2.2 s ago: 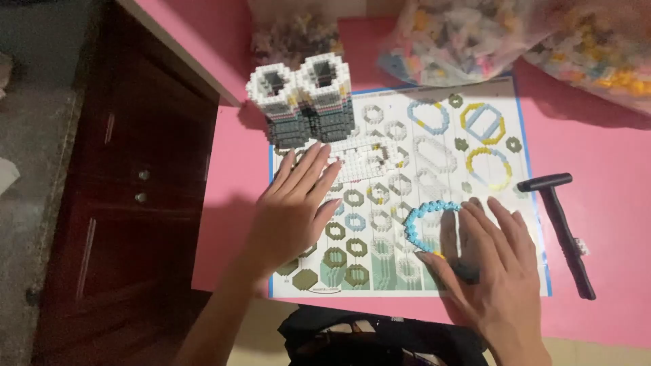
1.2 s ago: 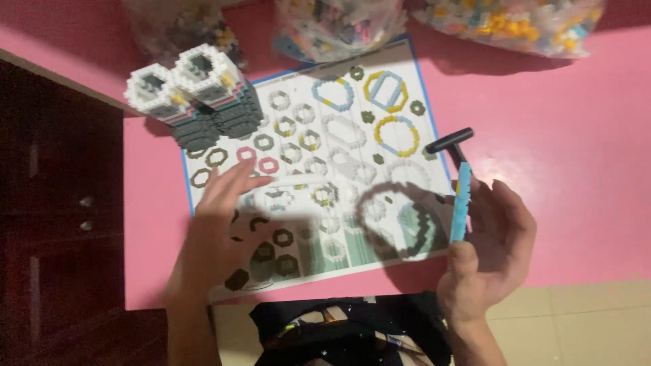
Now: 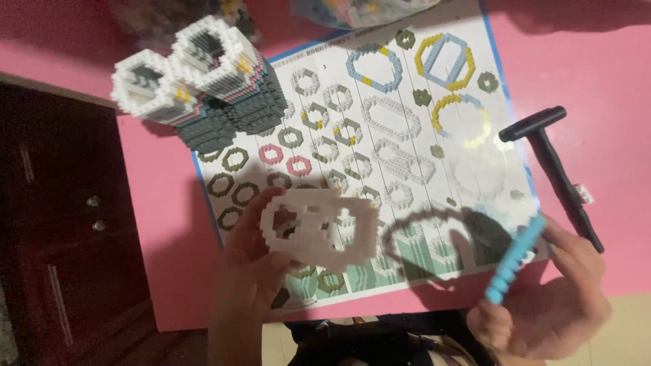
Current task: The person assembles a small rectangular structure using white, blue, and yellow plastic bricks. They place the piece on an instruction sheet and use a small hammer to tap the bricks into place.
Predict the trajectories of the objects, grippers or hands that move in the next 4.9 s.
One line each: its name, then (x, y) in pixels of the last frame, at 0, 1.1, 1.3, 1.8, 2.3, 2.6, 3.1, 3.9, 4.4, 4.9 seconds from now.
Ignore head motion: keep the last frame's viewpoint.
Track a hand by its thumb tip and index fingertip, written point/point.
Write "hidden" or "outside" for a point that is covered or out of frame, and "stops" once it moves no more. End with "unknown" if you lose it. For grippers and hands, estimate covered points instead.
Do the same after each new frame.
blue and yellow brick ring: (515, 260) (464, 228) (457, 224) (387, 178) (376, 180) (377, 189) (378, 200) (378, 198) (373, 222) (389, 235)
white brick plate: (320, 228) (404, 168) (389, 158) stops
left hand: (293, 265)/(280, 193) (377, 191)/(374, 136) (382, 164)/(378, 135) (342, 156)/(357, 165) (333, 152)/(346, 166) (335, 151)/(345, 178) (339, 149)/(351, 164) (333, 142)/(345, 164) (334, 165)/(349, 184) (339, 176)/(347, 189)

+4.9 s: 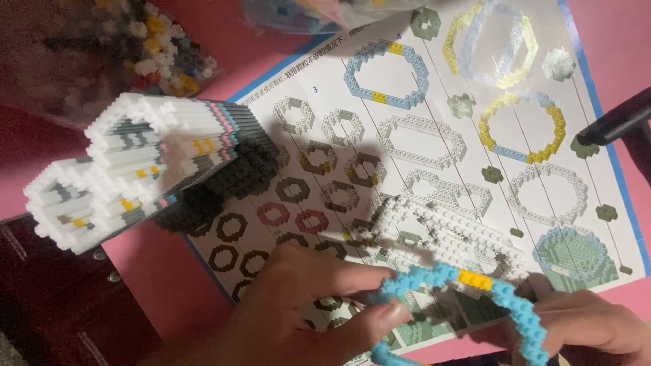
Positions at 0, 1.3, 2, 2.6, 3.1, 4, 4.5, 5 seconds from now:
blue and yellow brick ring: (458, 320) (485, 310) (494, 305) (487, 309) (481, 319) outside (442, 354) (443, 358)
left hand: (391, 306)/(393, 280) (411, 312)/(407, 334) (409, 306)/(418, 315) (408, 339)/(392, 345) (408, 326)/(359, 338) outside/(352, 362) (391, 354)/(371, 344) (390, 350)/(363, 343)
right hand: outside/(527, 354) (599, 343)/(578, 333) (577, 355)/(556, 337) (562, 330)/(548, 326) (558, 348)/(548, 345) outside outside/(477, 346) outside/(492, 300)

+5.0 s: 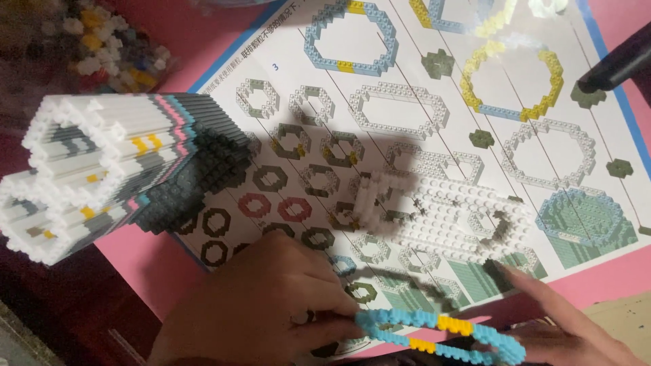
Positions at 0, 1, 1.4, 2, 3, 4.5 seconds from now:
left hand: (369, 334)/(345, 329) (363, 323)/(328, 323) (361, 327)/(344, 320) (357, 323)/(339, 315) (360, 322)/(315, 326) (361, 318)/(320, 320)
right hand: (502, 358)/(497, 272) (526, 345)/(502, 270) (525, 345)/(505, 273) (506, 358)/(497, 271) (500, 358)/(482, 283) (495, 341)/(511, 350)

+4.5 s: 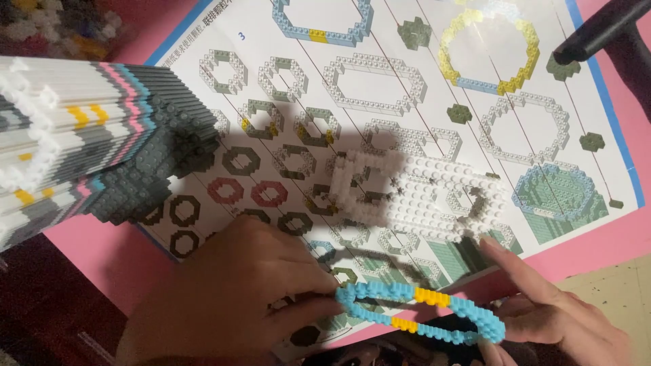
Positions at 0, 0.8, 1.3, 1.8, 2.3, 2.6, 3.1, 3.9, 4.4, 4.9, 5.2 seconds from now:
left hand: (347, 307)/(303, 311) (347, 305)/(314, 308) (345, 303)/(316, 308) (337, 299)/(324, 300) (336, 299)/(325, 297) (340, 303)/(319, 305) (340, 306)/(317, 308) (343, 310)/(319, 308) (340, 302)/(315, 309) (339, 309)/(318, 309) (339, 308)/(316, 305)
right hand: (479, 321)/(495, 330) (479, 329)/(484, 319) (476, 317)/(493, 343) (479, 319)/(493, 330) (481, 319)/(494, 328) (481, 319)/(492, 330) (481, 320)/(498, 334) (476, 319)/(498, 338) (478, 320)/(501, 337) (481, 319)/(481, 325) (479, 313)/(487, 331)

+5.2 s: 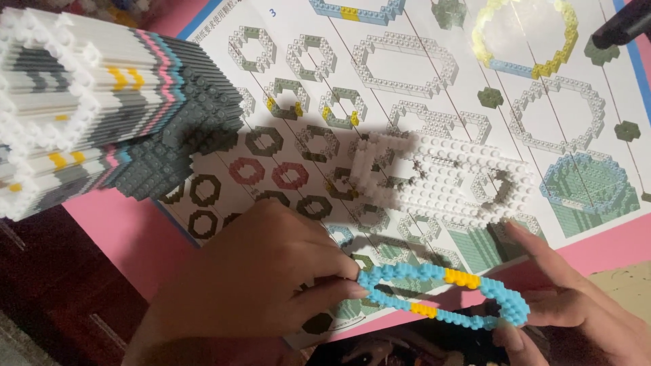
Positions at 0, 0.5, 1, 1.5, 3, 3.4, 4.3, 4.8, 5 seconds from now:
blue and yellow brick ring: (444, 295) (458, 285) (455, 193) (456, 202) (449, 190) (445, 189) (452, 185) (461, 187) (464, 187)
left hand: (367, 294)/(342, 291) (371, 277)/(355, 282) (379, 205)/(380, 205) (374, 202)/(377, 213) (365, 195)/(370, 189) (365, 194)/(370, 190) (367, 200)/(364, 182) (357, 189)/(344, 183) (356, 198)/(338, 182)
right hand: (505, 308)/(513, 327) (526, 309)/(530, 309) (520, 227)/(531, 242) (542, 248)/(528, 250) (524, 223)/(527, 245) (523, 220)/(529, 241) (525, 225)/(529, 253) (539, 231)/(532, 279) (545, 233)/(538, 280)

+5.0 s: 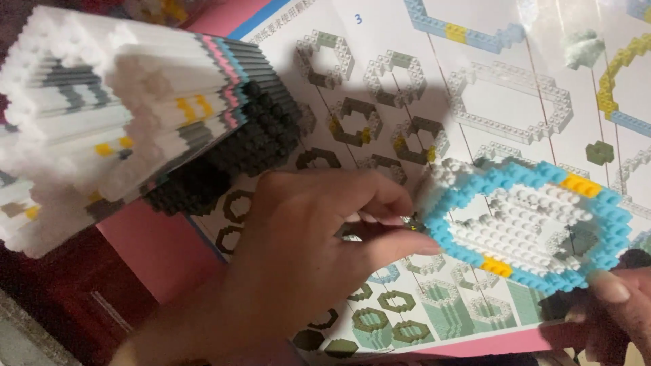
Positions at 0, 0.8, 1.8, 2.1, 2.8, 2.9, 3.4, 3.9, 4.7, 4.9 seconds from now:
blue and yellow brick ring: (527, 226) (526, 222) (522, 217) (522, 216) (526, 215) (526, 216) (533, 221) (534, 217) (552, 226) (547, 222)
left hand: (438, 253)/(406, 222) (439, 248)/(432, 175) (434, 248)/(451, 174) (438, 256)/(448, 169) (432, 206)/(436, 190) (426, 204)/(431, 201) (448, 219)/(418, 221) (444, 211)/(415, 213) (449, 210)/(423, 214) (467, 217)/(439, 202)
right hand: (593, 275)/(574, 321) (595, 276)/(591, 308) (602, 269)/(583, 300) (599, 265)/(585, 299) (596, 259)/(582, 289) (597, 258)/(585, 285) (607, 271)/(597, 328) (601, 270)/(607, 346) (589, 307)/outside (581, 292)/outside

